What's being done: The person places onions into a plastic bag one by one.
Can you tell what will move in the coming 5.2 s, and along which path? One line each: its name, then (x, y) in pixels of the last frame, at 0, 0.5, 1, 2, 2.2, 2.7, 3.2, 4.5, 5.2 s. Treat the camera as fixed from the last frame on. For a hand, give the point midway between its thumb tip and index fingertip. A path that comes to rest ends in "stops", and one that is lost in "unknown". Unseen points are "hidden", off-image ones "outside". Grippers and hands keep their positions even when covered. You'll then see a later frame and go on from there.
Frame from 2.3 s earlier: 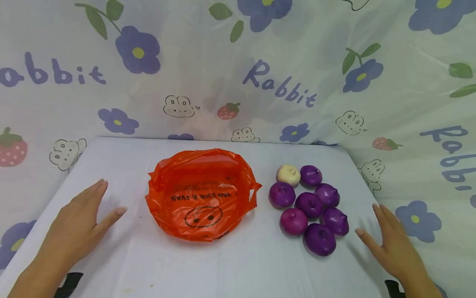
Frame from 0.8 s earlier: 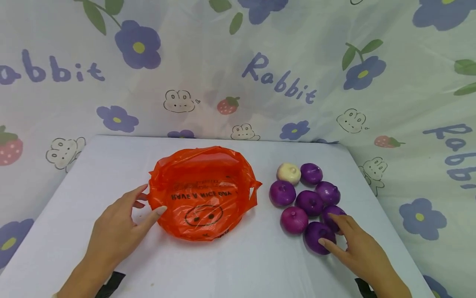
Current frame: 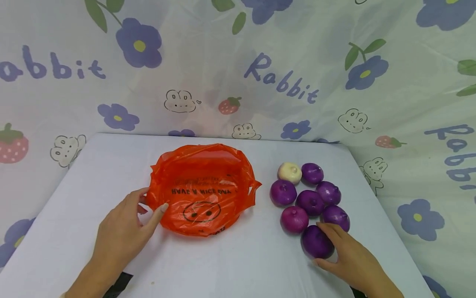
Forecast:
dark purple onion: (317, 242) (317, 243) (304, 231) (231, 193) (216, 188) (185, 183) (182, 180) (181, 172) (180, 171)
right hand: (308, 245) (308, 247) (295, 234) (224, 197) (209, 192) (179, 186) (175, 182) (165, 175) (163, 172)

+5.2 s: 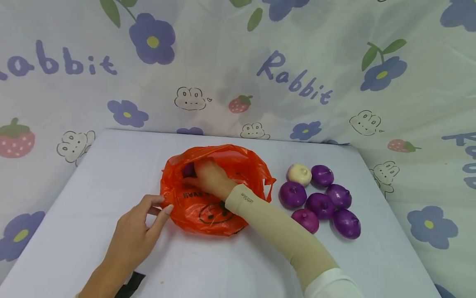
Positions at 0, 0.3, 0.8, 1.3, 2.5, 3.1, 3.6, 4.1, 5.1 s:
left hand: (160, 207) (159, 207) (159, 206) (158, 206) (157, 206) (159, 203) (163, 200) stops
right hand: (172, 171) (174, 174) (181, 169) (178, 171) (210, 199) (263, 203) (296, 210) (301, 217) (297, 223)

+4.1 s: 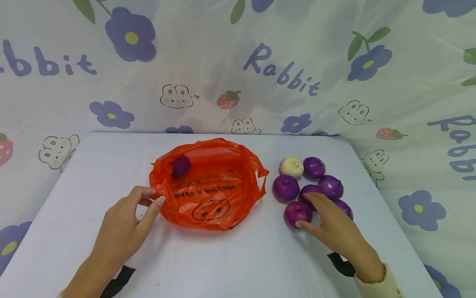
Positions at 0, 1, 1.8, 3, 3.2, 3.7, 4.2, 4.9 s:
magenta onion: (297, 214) (296, 214) (296, 212) (270, 198) (265, 196) (243, 187) (229, 182) (218, 173)
right hand: (294, 211) (290, 217) (291, 215) (266, 203) (260, 201) (239, 194) (224, 189) (212, 176)

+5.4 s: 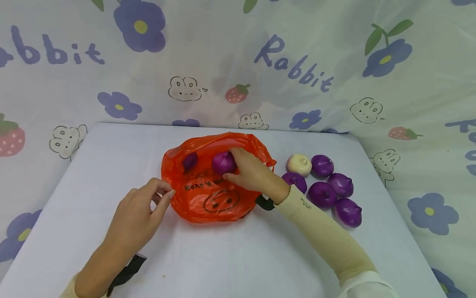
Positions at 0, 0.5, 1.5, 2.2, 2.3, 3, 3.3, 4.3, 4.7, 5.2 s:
magenta onion: (224, 163) (218, 161) (209, 155) stops
right hand: (216, 165) (210, 161) (202, 156) (199, 156) (200, 157) (203, 159) (202, 158) (205, 156) stops

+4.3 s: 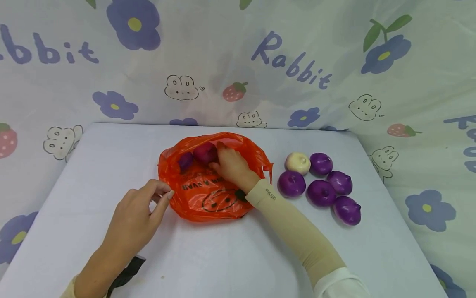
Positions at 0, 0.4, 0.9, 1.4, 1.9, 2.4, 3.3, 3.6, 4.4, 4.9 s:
right hand: (203, 156) (202, 157) (204, 158) (209, 169) (232, 182) (272, 183) (289, 182) (286, 182) stops

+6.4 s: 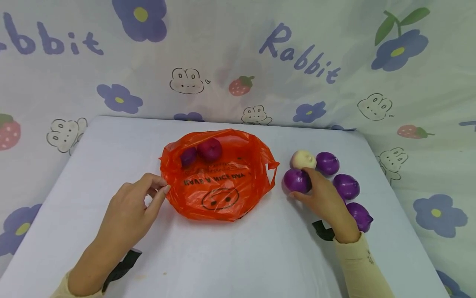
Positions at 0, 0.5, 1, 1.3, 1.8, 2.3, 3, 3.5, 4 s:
bright purple onion: (297, 181) (299, 180) (290, 180) (280, 181) (258, 182) (249, 174) (233, 163) (226, 162) (227, 160)
right hand: (291, 182) (292, 183) (282, 183) (271, 184) (250, 185) (241, 177) (223, 164) stops

